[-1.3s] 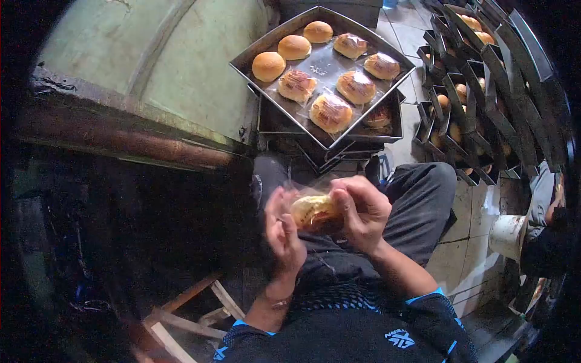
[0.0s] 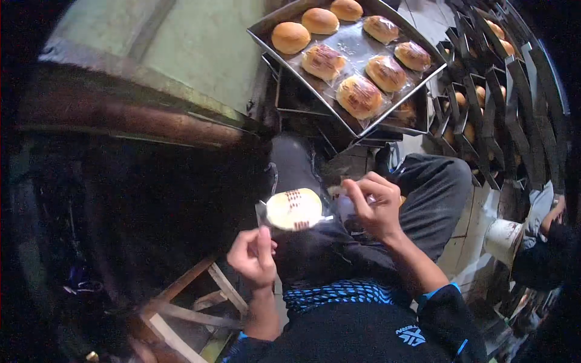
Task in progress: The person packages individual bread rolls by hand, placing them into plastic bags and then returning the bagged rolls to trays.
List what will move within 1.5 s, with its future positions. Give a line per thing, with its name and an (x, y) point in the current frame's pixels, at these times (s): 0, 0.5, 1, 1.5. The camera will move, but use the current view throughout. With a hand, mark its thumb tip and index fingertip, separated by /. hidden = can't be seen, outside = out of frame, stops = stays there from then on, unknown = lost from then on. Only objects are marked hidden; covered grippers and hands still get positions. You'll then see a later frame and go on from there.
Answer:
bread roll in clear plastic bag: (294, 209) (345, 65) (356, 37) (356, 37)
empty clear plastic bag: hidden hidden (364, 205) (388, 184)
left hand: (263, 229)/(266, 233) (320, 180)/(310, 171) (363, 203)/(354, 202) (346, 182)/(347, 175)
right hand: (345, 188)/(348, 192) (368, 53)/(364, 55) (372, 210)/(373, 199) (431, 175)/(433, 172)

